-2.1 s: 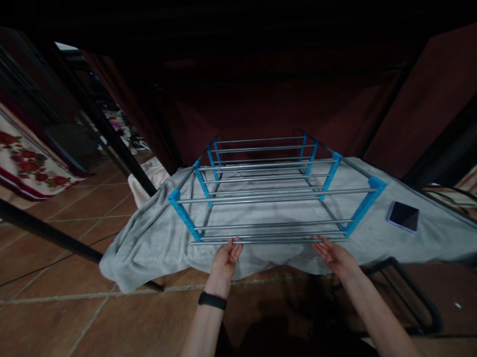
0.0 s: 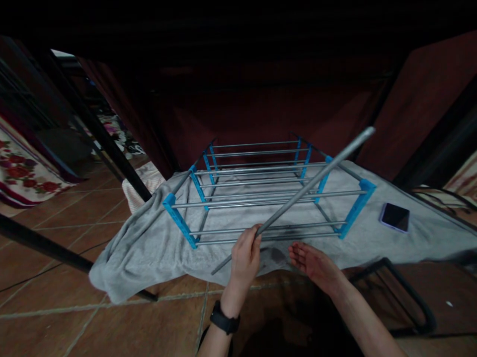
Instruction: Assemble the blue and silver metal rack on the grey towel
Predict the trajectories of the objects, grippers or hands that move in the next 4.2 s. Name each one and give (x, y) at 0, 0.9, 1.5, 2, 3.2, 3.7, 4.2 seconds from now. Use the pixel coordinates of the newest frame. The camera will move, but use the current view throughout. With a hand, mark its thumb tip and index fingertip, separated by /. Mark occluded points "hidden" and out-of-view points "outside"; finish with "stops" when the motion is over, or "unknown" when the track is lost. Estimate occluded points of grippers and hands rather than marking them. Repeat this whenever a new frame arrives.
silver metal rod: (277, 214) (270, 241) (285, 247) (271, 246) (283, 232) stops
left hand: (259, 239)/(258, 230) (263, 249)/(271, 241) (234, 253)/(239, 253) (205, 258)/(209, 255) (193, 247)/(190, 243) unknown
right hand: (299, 247)/(294, 245) (316, 236)/(316, 235) (330, 243)/(330, 239) (335, 241)/(335, 238) (349, 222)/(353, 223) (354, 217)/(357, 216) (353, 220)/(357, 220)

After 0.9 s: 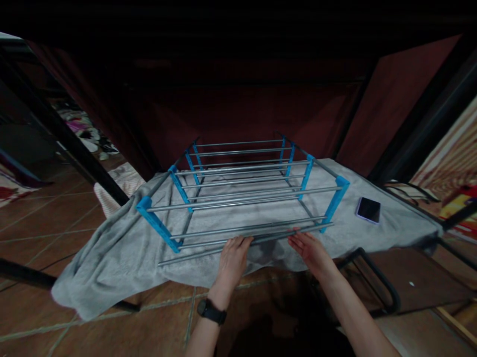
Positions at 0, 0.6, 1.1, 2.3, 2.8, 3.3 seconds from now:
silver metal rod: (253, 241) (270, 245) (256, 245) (267, 231) stops
left hand: (247, 249)/(255, 240) (218, 255)/(224, 255) (188, 263)/(192, 259) (175, 252)/(172, 248) unknown
right hand: (297, 233)/(298, 232) (312, 238)/(312, 234) (316, 236)/(317, 233) (327, 218)/(331, 218) (331, 213)/(334, 212) (330, 216)/(335, 215)

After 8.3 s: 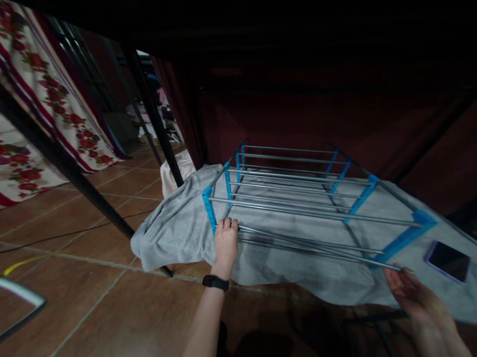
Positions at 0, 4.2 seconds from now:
silver metal rod: (295, 245) (310, 240)
left hand: (233, 229)/(238, 223) (222, 228)/(220, 224)
right hand: (402, 275)/(409, 272) (387, 238)/(394, 245)

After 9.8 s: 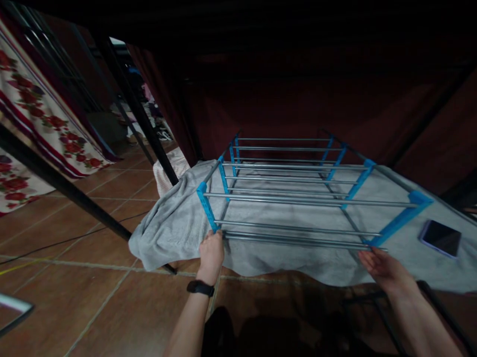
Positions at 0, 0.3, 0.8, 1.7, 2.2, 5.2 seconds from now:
silver metal rod: (291, 239) (286, 241) (299, 242) (304, 240) (304, 242) (289, 243)
right hand: (371, 252)/(373, 250) (362, 253)/(365, 252) (358, 248)/(362, 249) (375, 253)/(369, 255) (374, 245)/(371, 250) unknown

